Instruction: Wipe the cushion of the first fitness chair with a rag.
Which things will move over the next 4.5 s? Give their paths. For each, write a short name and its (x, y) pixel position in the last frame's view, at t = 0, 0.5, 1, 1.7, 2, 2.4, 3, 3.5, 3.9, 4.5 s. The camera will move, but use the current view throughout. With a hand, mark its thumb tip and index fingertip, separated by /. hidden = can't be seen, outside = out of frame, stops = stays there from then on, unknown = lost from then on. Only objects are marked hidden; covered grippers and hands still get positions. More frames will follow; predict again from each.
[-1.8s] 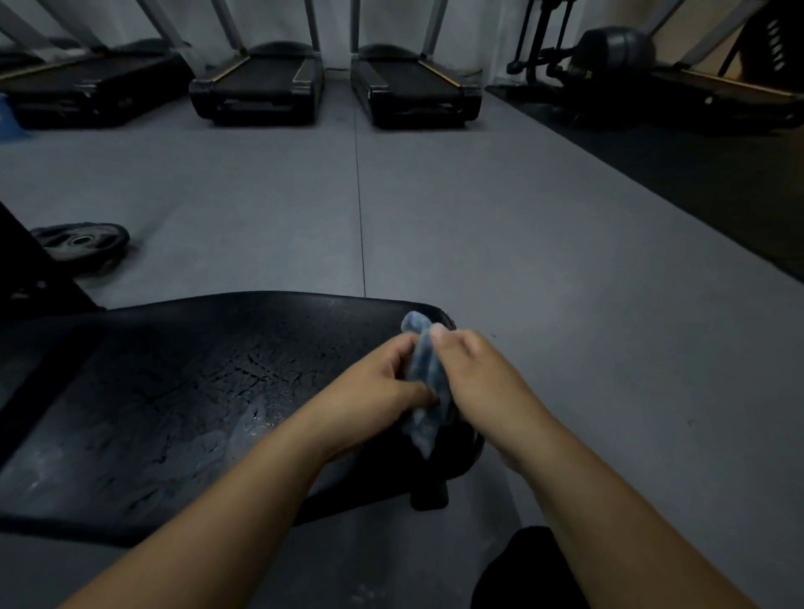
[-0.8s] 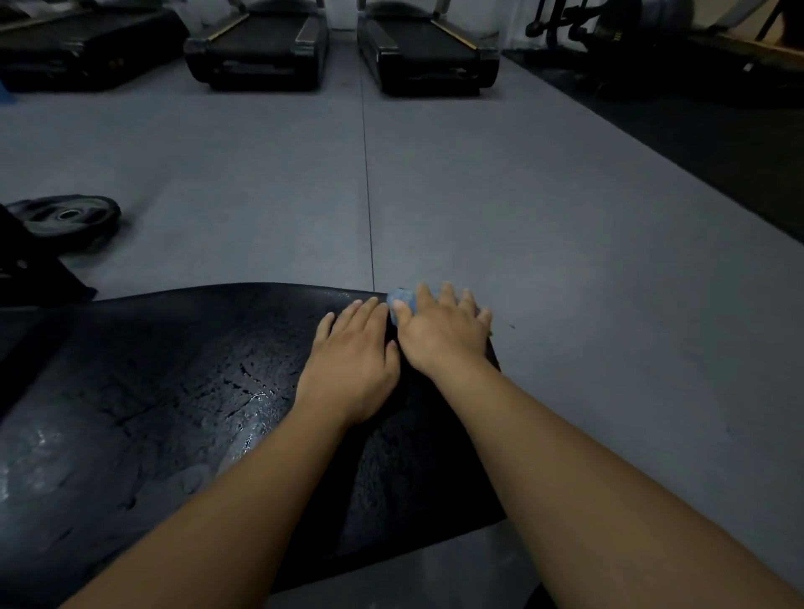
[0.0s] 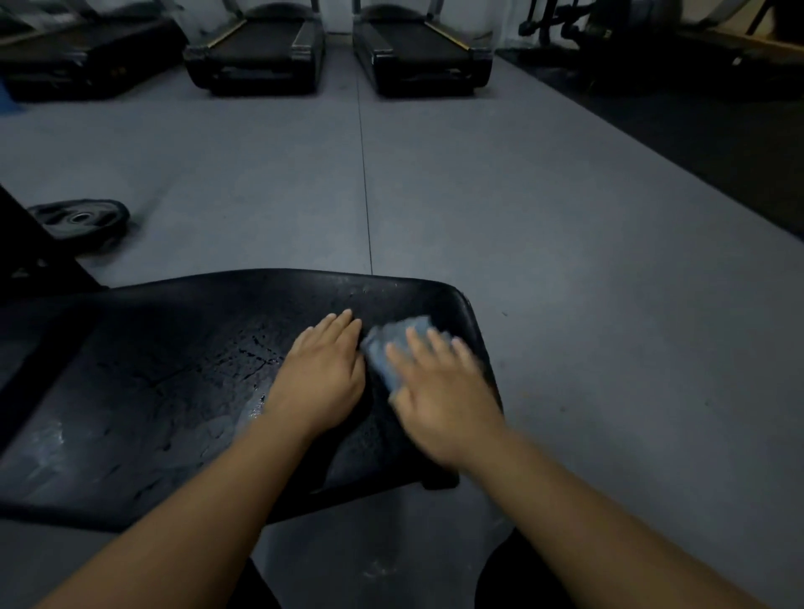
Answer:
blue rag: (398, 344) (393, 409) (381, 350) (358, 332) (330, 306) (326, 317) (357, 352) (324, 368) (323, 430) (316, 374)
left hand: (360, 348)/(356, 315) (349, 356)/(351, 318) (319, 370)/(330, 329) (314, 354)/(319, 324) (313, 356)/(319, 327) (295, 351)/(300, 325) (276, 381)/(283, 345) (259, 401)/(275, 364) (260, 400)/(275, 363) (248, 401)/(273, 364)
right hand: (398, 381)/(390, 339) (399, 454)/(393, 410) (382, 371)/(389, 335) (361, 353)/(354, 320) (327, 326)/(325, 296) (314, 346)/(311, 312) (350, 380)/(353, 335) (326, 398)/(321, 372) (298, 459)/(336, 485) (262, 421)/(281, 367)

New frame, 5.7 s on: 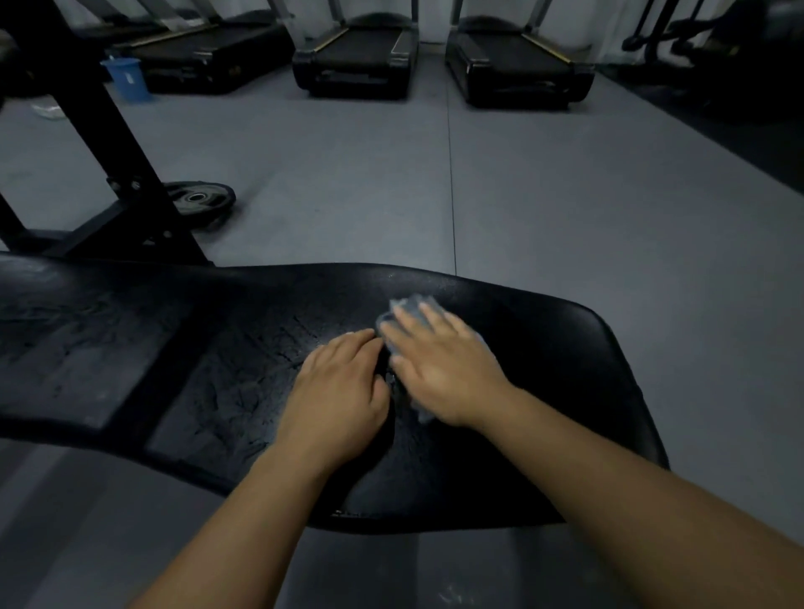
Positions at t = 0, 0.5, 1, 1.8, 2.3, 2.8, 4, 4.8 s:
blue rag: (415, 320) (411, 331) (440, 354) (428, 363) (377, 354) (338, 377) (360, 306) (352, 339)
left hand: (377, 374)/(380, 340) (376, 374)/(378, 343) (358, 384)/(363, 347) (346, 384)/(354, 351) (320, 383)/(342, 358) (305, 374)/(334, 349) (324, 335)/(336, 305) (306, 335)/(315, 311)
right hand: (393, 348)/(384, 314) (405, 366)/(387, 330) (439, 387)/(420, 348) (425, 397)/(409, 349) (341, 391)/(366, 341) (309, 444)/(314, 387) (350, 335)/(338, 300) (328, 386)/(330, 344)

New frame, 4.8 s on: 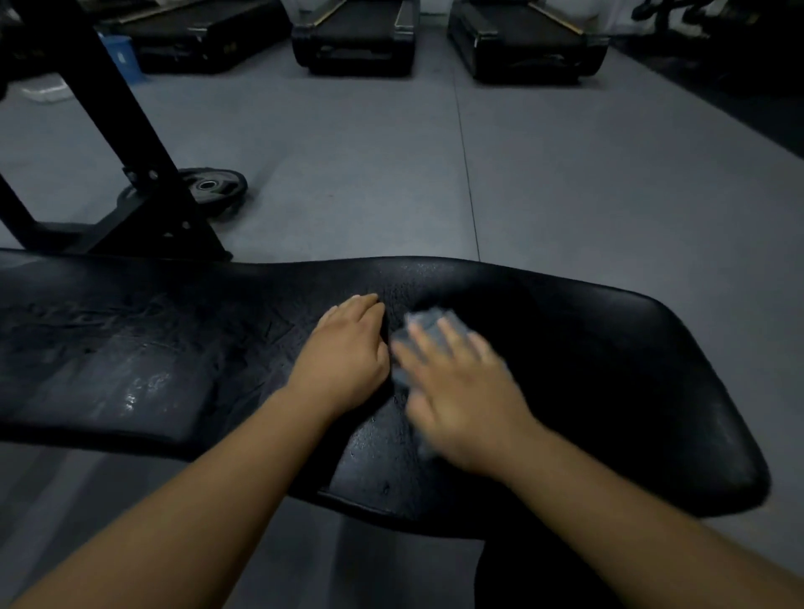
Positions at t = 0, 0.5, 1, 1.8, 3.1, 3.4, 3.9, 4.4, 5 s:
blue rag: (428, 339) (418, 425) (443, 358) (419, 332) (388, 333) (358, 366) (375, 414) (359, 346) (311, 332)
left hand: (378, 335)/(377, 308) (360, 385)/(374, 348) (343, 380)/(362, 344) (338, 364)/(349, 328) (321, 340)/(334, 308) (320, 341)/(331, 305) (305, 366)/(315, 329) (274, 369)/(294, 331) (268, 355)/(290, 331)
right hand: (413, 389)/(400, 343) (433, 516)/(399, 446) (443, 395)/(426, 349) (431, 367)/(404, 326) (401, 373)/(370, 329) (351, 428)/(334, 373) (375, 482)/(367, 420) (323, 369)/(338, 329) (296, 364)/(288, 326)

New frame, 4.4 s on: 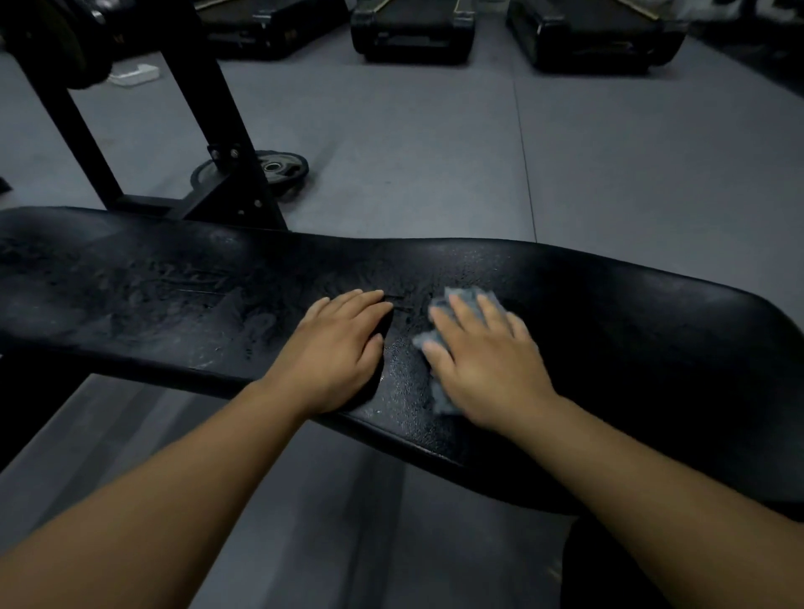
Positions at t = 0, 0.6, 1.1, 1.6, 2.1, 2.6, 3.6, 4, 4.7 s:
blue rag: (457, 320) (412, 304) (428, 286) (433, 281) (432, 290) (390, 331) (416, 286) (406, 258) (352, 280)
left hand: (381, 334)/(390, 303) (372, 322)/(384, 302) (380, 315)/(385, 288) (371, 310)/(370, 283) (363, 313)/(372, 281) (346, 312)/(355, 287) (324, 300)/(350, 281) (320, 302)/(342, 275) (324, 296)/(339, 265)
right hand: (426, 339)/(433, 304) (402, 332)/(387, 297) (436, 300)/(411, 270) (438, 286)/(423, 260) (409, 318)/(402, 283) (361, 390)/(361, 341) (393, 313)/(410, 282) (393, 275)/(402, 251) (332, 326)/(332, 290)

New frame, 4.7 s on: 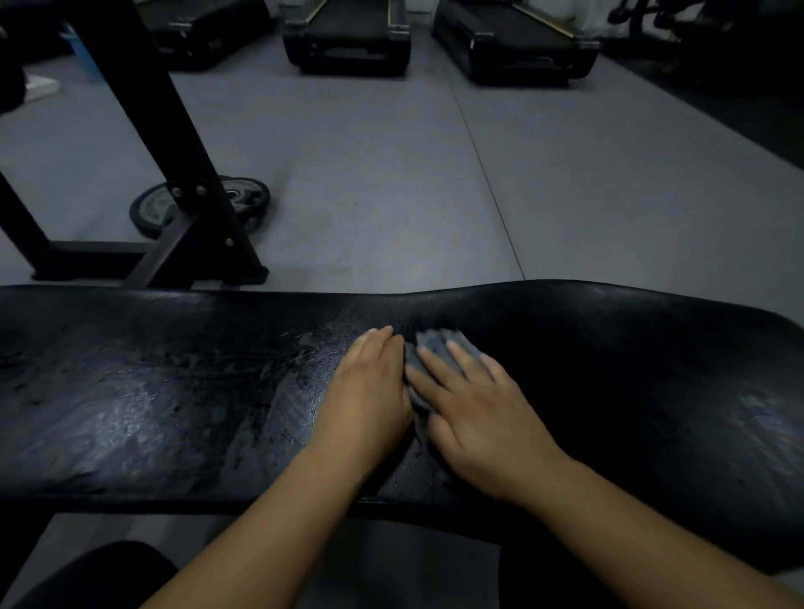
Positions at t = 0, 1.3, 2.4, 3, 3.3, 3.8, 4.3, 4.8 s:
blue rag: (435, 354) (393, 350) (323, 421) (357, 337) (294, 390) (325, 402) (323, 334) (300, 311)
left hand: (397, 372)/(401, 332) (320, 384)/(327, 340) (278, 394)/(294, 361) (259, 381)/(263, 350) (238, 388)/(257, 347) (235, 392)/(249, 354) (223, 400)/(226, 360) (222, 403)/(225, 361)
right hand: (431, 414)/(405, 364) (402, 383)/(383, 345) (339, 512)/(311, 452) (356, 366)/(346, 329) (304, 451)/(275, 407) (350, 455)/(319, 412) (317, 358)/(302, 323) (285, 334)/(279, 301)

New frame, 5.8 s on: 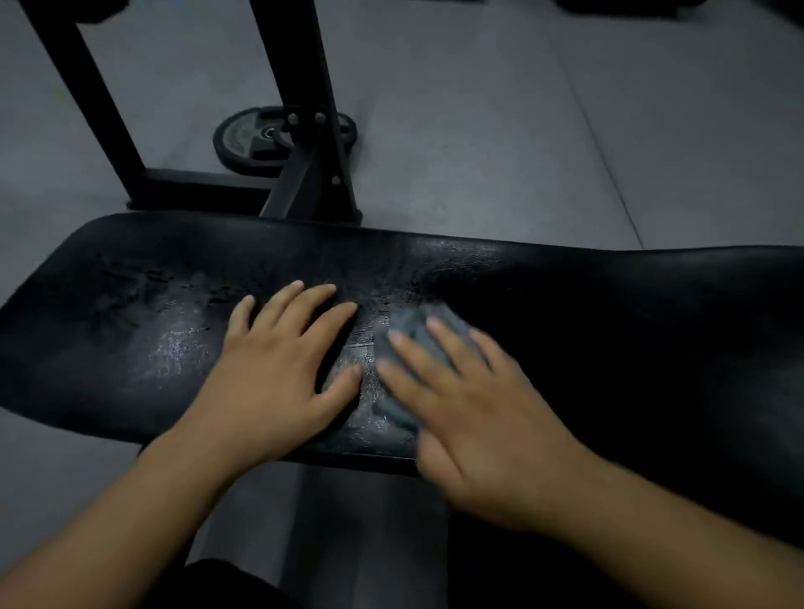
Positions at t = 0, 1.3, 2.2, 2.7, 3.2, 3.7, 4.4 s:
blue rag: (417, 345) (412, 322) (355, 323) (332, 256) (292, 249) (239, 300) (243, 252)
left hand: (357, 366)/(348, 311) (332, 341)/(342, 300) (261, 336)/(264, 298) (240, 344)/(236, 310) (227, 352)/(224, 316) (181, 348)/(187, 311) (150, 335)/(171, 298)
right hand: (422, 436)/(389, 363) (432, 369)/(389, 320) (356, 350)/(331, 306) (319, 272)/(311, 235) (273, 275)/(274, 236) (231, 362)/(209, 319) (229, 287)/(218, 250)

